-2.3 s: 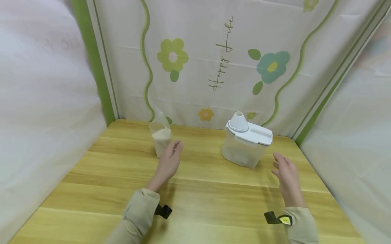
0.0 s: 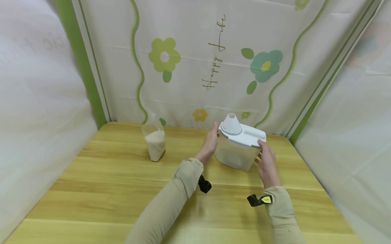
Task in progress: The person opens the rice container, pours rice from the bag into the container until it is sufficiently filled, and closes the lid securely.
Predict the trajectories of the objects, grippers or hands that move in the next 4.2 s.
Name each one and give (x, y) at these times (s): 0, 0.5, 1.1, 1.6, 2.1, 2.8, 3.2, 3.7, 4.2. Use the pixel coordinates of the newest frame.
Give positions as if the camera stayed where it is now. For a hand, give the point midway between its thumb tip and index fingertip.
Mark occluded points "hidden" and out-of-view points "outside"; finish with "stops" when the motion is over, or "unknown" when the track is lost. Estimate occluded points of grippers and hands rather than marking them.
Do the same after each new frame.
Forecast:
clear plastic rice container with white lid: (239, 144) (234, 149) (223, 158) (217, 161) (209, 161) (209, 161) (207, 163) (205, 165) (204, 165)
left hand: (217, 124) (210, 129) (198, 141) (187, 146) (179, 152) (192, 158) (192, 157) (191, 154) (190, 153)
right hand: (260, 140) (254, 146) (245, 155) (237, 159) (238, 157) (232, 154) (225, 161) (219, 163) (216, 164)

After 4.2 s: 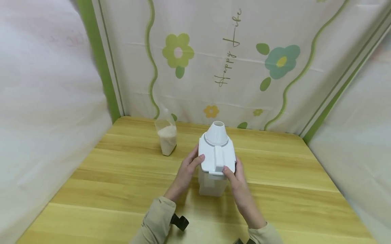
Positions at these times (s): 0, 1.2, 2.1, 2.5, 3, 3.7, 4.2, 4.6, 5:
right hand: (228, 160) (229, 152) stops

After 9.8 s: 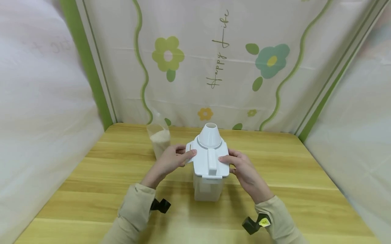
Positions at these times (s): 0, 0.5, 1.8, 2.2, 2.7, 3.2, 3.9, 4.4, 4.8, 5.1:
left hand: (192, 151) (200, 166) (203, 169) stops

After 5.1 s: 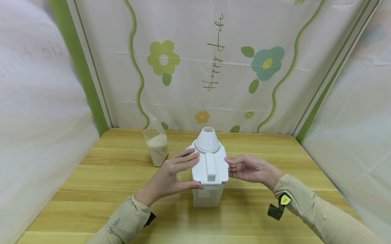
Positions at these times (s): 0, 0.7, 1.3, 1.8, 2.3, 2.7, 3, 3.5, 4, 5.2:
right hand: (223, 161) (224, 162) (224, 160) (225, 160) (226, 160) (226, 159) (225, 159) (226, 159) (225, 160) (225, 171)

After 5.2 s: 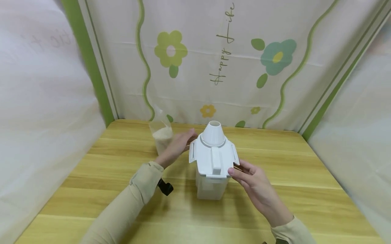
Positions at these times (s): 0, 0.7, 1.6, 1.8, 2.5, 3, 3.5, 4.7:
left hand: (198, 134) (205, 138) (198, 141) (197, 143) (192, 154) stops
right hand: (231, 166) (228, 170) (237, 164) (239, 161) (239, 148) stops

